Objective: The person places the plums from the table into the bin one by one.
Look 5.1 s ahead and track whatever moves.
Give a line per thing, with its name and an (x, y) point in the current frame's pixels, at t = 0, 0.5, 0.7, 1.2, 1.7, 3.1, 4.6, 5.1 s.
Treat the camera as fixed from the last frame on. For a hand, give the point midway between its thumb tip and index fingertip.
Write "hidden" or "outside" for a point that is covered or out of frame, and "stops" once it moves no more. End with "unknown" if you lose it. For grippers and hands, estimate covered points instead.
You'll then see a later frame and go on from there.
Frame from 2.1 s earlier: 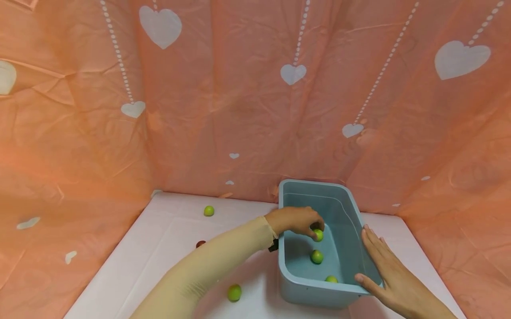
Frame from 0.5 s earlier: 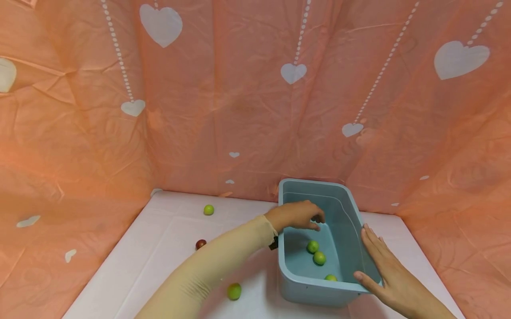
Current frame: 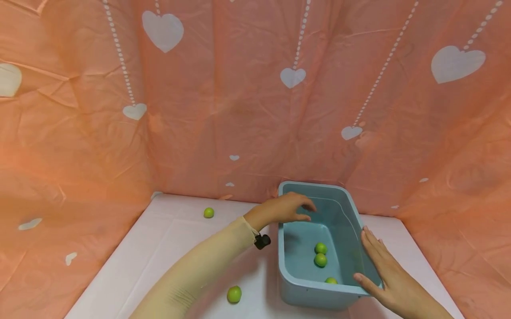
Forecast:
green plum: (208, 213) (208, 213) hidden hidden hidden (209, 212) (214, 211) (228, 206)
left hand: (310, 218) (286, 203) (274, 199) (246, 198) (223, 204) (206, 213) (212, 211) (228, 204)

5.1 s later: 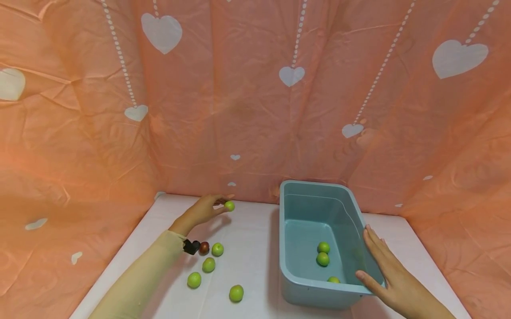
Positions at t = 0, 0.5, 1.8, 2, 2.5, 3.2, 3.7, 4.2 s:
green plum: (229, 206) (240, 203) (281, 200) (287, 201) (300, 207) (312, 217) (319, 223) (320, 225)
left hand: (229, 204) (238, 203) (278, 201) (285, 203) (297, 208) (311, 219) (317, 224) (319, 227)

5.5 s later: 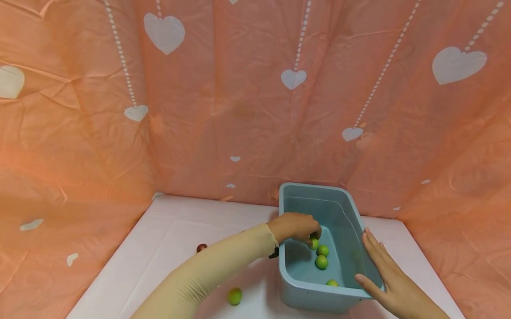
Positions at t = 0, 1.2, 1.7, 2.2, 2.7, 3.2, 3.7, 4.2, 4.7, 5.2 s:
green plum: (313, 243) (290, 270) hidden hidden hidden hidden hidden hidden hidden hidden
left hand: (311, 245) (321, 244) (319, 230) (292, 219) (260, 220) (233, 221) (212, 231) (203, 243) (203, 251) (203, 251)

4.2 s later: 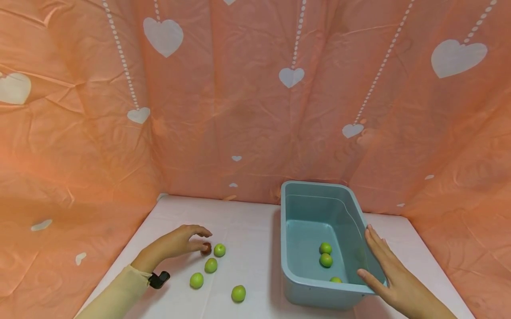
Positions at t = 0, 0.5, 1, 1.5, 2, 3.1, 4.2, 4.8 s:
dark red plum: (206, 248) (206, 248) (206, 247) (208, 240) (215, 230) (248, 213) (283, 210) (305, 219)
left hand: (206, 242) (207, 249) (206, 249) (207, 241) (214, 231) (246, 215) (282, 212) (303, 222)

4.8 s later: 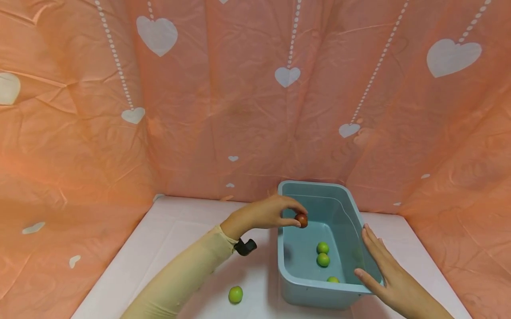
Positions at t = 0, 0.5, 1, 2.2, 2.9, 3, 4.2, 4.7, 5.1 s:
dark red plum: (301, 220) (313, 230) (320, 239) (310, 261) stops
left hand: (300, 223) (313, 233) (320, 243) (321, 249) (305, 230) (298, 227) (231, 230) (217, 240) (215, 246)

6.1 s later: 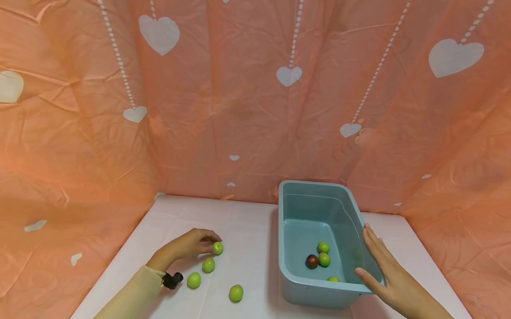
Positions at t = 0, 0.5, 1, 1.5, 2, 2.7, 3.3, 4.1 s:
green plum: (217, 247) (221, 240) (235, 231) (250, 224) (265, 215) (291, 210) (306, 212) (324, 217)
left hand: (216, 248) (218, 239) (233, 232) (248, 225) (263, 217) (288, 212) (304, 214) (321, 218)

